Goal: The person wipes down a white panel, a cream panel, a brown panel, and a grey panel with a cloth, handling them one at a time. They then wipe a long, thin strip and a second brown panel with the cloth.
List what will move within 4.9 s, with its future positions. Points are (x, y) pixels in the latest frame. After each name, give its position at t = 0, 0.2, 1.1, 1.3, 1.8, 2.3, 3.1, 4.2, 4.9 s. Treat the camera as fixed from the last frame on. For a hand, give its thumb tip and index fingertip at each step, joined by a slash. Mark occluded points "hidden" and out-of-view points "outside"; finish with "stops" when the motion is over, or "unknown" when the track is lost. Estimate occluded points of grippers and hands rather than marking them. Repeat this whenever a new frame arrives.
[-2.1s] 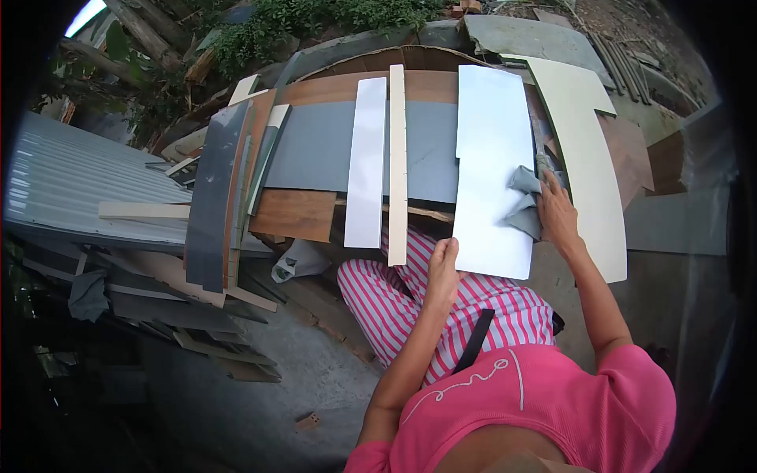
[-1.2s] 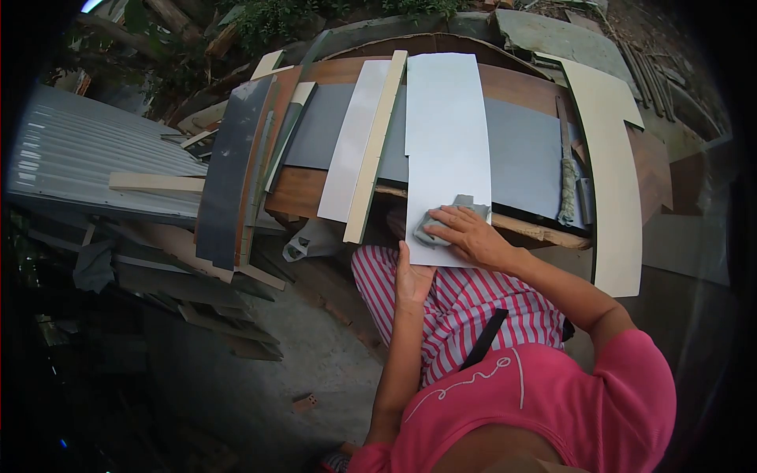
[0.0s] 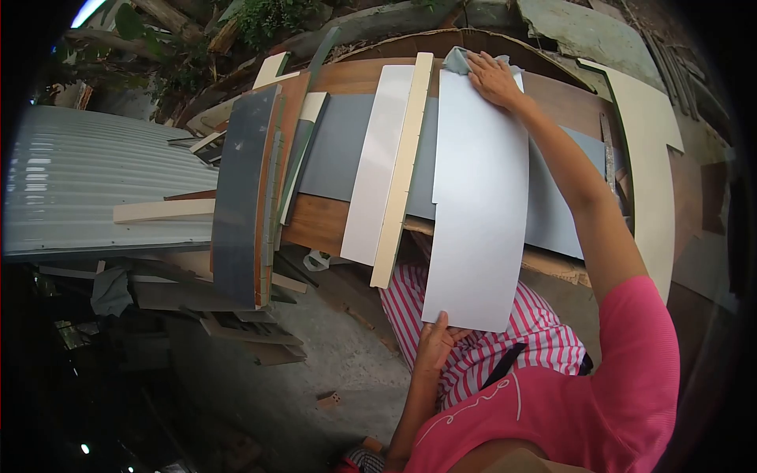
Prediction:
grey wiping cloth: (468, 61) (462, 132) (451, 102) (487, 64) (477, 245) (451, 186) (506, 210) hidden hidden
wide white panel: (479, 195) (478, 196) (479, 198) (480, 198) (480, 193) (481, 195) (436, 161) stops
notched cream panel: (648, 171) (648, 171) (648, 171) (648, 171) (648, 171) (648, 171) (648, 171) (638, 200) (611, 180)
left hand: (443, 311)/(453, 301) (440, 312)/(448, 299) (441, 309)/(447, 297) (435, 307)/(441, 296) (430, 305)/(443, 289) (446, 307)/(454, 294) (414, 272)/(426, 258) (597, 309)/(605, 293) (570, 287)/(571, 263)
right hand: (471, 74)/(465, 56) (467, 161)/(450, 142) (453, 119)/(441, 98) (487, 76)/(487, 57) (478, 277)/(461, 259) (458, 212)/(440, 196) (520, 210)/(519, 197) (666, 274)/(649, 272) (643, 193)/(625, 188)

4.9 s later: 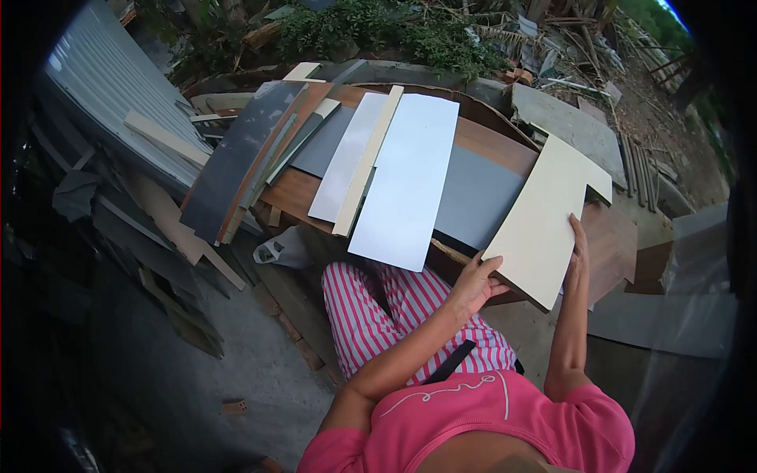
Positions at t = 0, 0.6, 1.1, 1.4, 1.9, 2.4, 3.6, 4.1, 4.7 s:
grey wiping cloth: hidden hidden (397, 262) (433, 173) (439, 116) (465, 182) (450, 111) (503, 131) (441, 142)
notched cream panel: (548, 221) (450, 202) (450, 199) (441, 214) (447, 209) (447, 215) (448, 203) (446, 210) (441, 217)
left hand: (501, 258)/(503, 249) (399, 272)/(401, 259) (377, 270)/(393, 270) (379, 270)/(395, 274) (398, 275)/(400, 276) (397, 276)/(404, 276) (398, 277)/(403, 273) (396, 275)/(405, 273) (391, 273)/(403, 269)
right hand: (569, 215)/(556, 215) (476, 204)/(480, 221) (413, 283)/(394, 269) (437, 190)/(436, 171) (442, 124)/(439, 111) (473, 193)/(466, 181) (449, 117)/(449, 106) (500, 134)/(506, 123) (446, 149)/(440, 132)

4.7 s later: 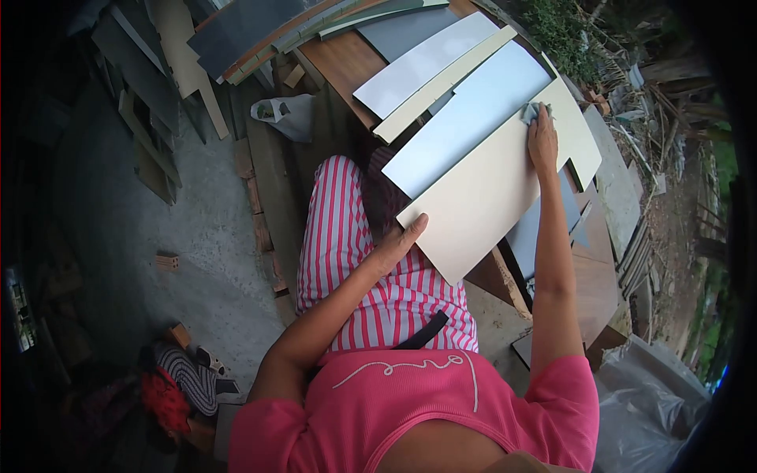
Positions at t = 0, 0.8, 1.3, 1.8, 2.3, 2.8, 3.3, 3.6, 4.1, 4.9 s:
grey wiping cloth: (535, 112) (561, 87) (446, 230) (554, 145) (574, 125) (603, 173) (552, 354) (565, 357) (591, 361) (551, 216)
notched cream panel: (494, 183) (505, 176) (517, 173) (510, 173) (533, 172) (537, 174) (535, 180) (550, 140) stops
square brown wood-grain panel: (595, 293) (595, 293) (595, 293) (595, 293) (595, 293) (595, 293) (580, 306) (577, 302) (610, 298) (478, 184)
left hand: (423, 215)/(427, 211) (422, 220)/(419, 215) (424, 217)/(427, 212) (413, 219)/(412, 217) (414, 219)/(422, 215) (423, 220)/(427, 211) (423, 223)/(431, 221) (382, 247)/(376, 262) (418, 220)/(431, 230) (419, 216)/(416, 216)
right hand: (535, 122)/(540, 103) (562, 91)/(570, 81) (450, 256)/(440, 227) (546, 155)/(551, 135) (565, 125)/(573, 114) (606, 179)/(607, 170) (577, 350)/(561, 340) (577, 338)/(563, 342) (620, 344)/(614, 331) (556, 212)/(553, 207)

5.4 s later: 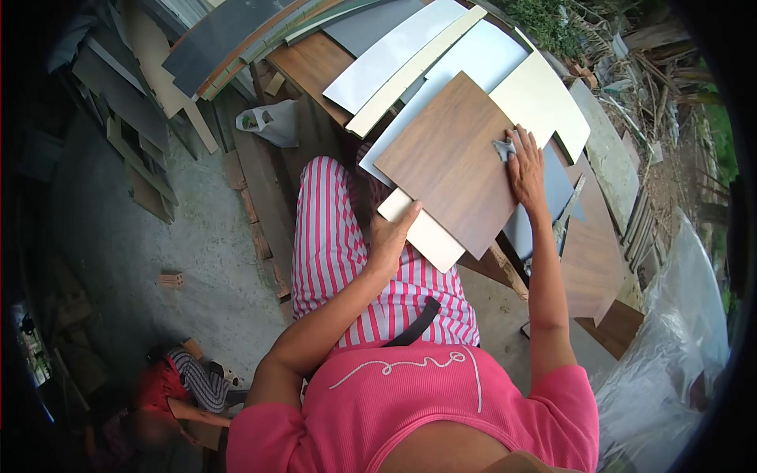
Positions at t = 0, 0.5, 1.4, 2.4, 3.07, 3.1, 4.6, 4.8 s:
grey wiping cloth: (505, 148) (426, 159) (456, 150) (489, 195) (532, 191) (534, 188) (398, 185) (472, 109)
square brown wood-grain panel: (452, 163) (460, 160) (457, 163) (460, 156) (517, 136) (534, 125) (428, 158) (419, 166)
left hand: (419, 204)/(413, 201) (418, 205)/(409, 198) (418, 204)/(407, 196) (394, 152)/(377, 165) (480, 134)/(473, 126) (500, 143)/(489, 131) (372, 174)/(361, 165) (372, 174)/(361, 167)
right hand: (512, 153)/(511, 131) (430, 190)/(411, 167) (451, 172)/(441, 144) (479, 212)/(486, 190) (566, 184)/(539, 159) (577, 185)/(546, 156) (407, 215)/(386, 191) (464, 124)/(461, 100)

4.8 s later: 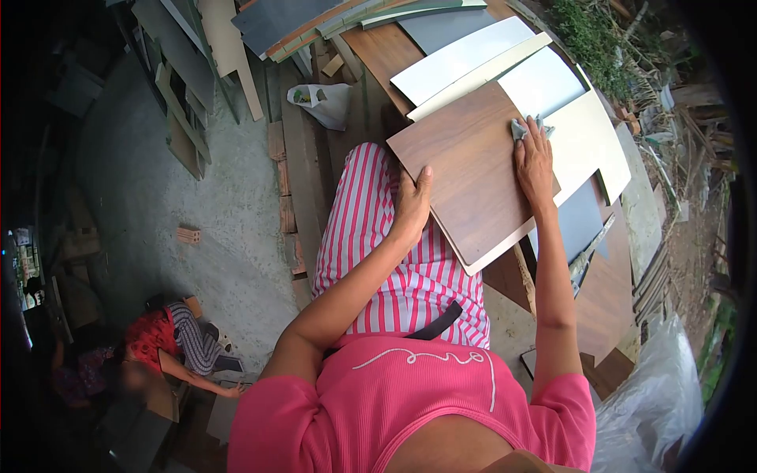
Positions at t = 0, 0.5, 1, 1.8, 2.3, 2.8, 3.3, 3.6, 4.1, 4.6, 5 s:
grey wiping cloth: (529, 128) (494, 94) (471, 199) (522, 244) (532, 213) (561, 214) hidden hidden hidden (584, 215) (508, 153)
square brown wood-grain panel: (467, 171) (476, 174) (478, 161) (481, 178) (499, 152) (491, 109) (448, 64) stops
square brown wood-grain panel: (606, 296) (606, 296) (606, 296) (606, 296) (606, 296) (606, 296) (586, 309) (596, 312) (568, 201) (480, 143) (475, 139)
left hand: (428, 166)/(416, 159) (425, 165)/(416, 167) (427, 171)/(418, 168) (414, 149)/(417, 149) (434, 128)/(437, 131) (413, 69)/(402, 89) (443, 92)/(439, 106) (434, 105)/(438, 121) (438, 144)/(450, 152) (423, 134)/(422, 132) (421, 141)/(424, 140)
right hand: (519, 140)/(520, 117) (487, 107)/(484, 86) (460, 233)/(460, 196) (528, 247)/(536, 236) (539, 214)/(544, 209) (566, 216)/(576, 203) (589, 347)/(577, 343) (612, 360)/(608, 349) (627, 256)/(611, 242) (597, 202)/(584, 209) (502, 178)/(501, 153)

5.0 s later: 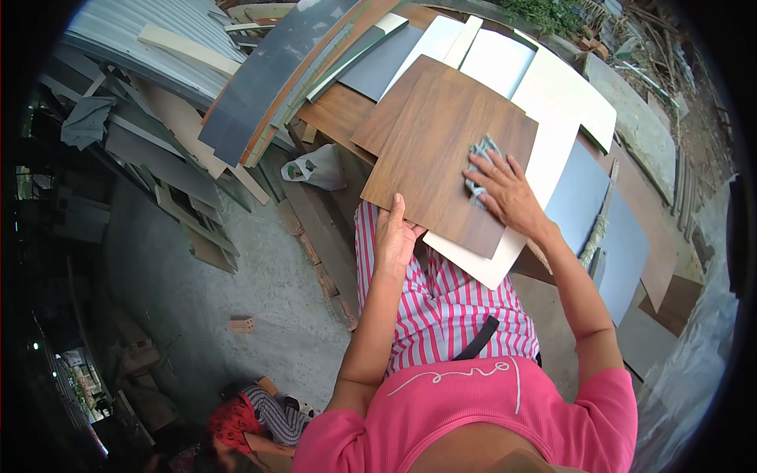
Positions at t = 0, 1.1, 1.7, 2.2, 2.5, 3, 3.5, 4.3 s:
grey wiping cloth: (480, 166) (458, 77) (531, 205) (537, 220) (547, 204) (466, 176) (408, 167) (438, 90)
square brown wood-grain panel: (452, 160) (451, 161) (455, 156) (466, 136) (408, 89) (426, 164) stops
left hand: (397, 194)/(403, 187) (397, 194)/(402, 184) (394, 221)/(396, 183) (401, 179)/(418, 156) (381, 173)/(378, 153) (391, 214)/(393, 201) (386, 213)/(392, 201) (382, 214)/(390, 204)
right hand: (485, 192)/(474, 169) (449, 91)/(443, 70) (532, 225)/(526, 199) (552, 229)/(547, 209) (559, 220)/(557, 194) (464, 204)/(460, 175) (415, 201)/(398, 177) (425, 115)/(419, 95)

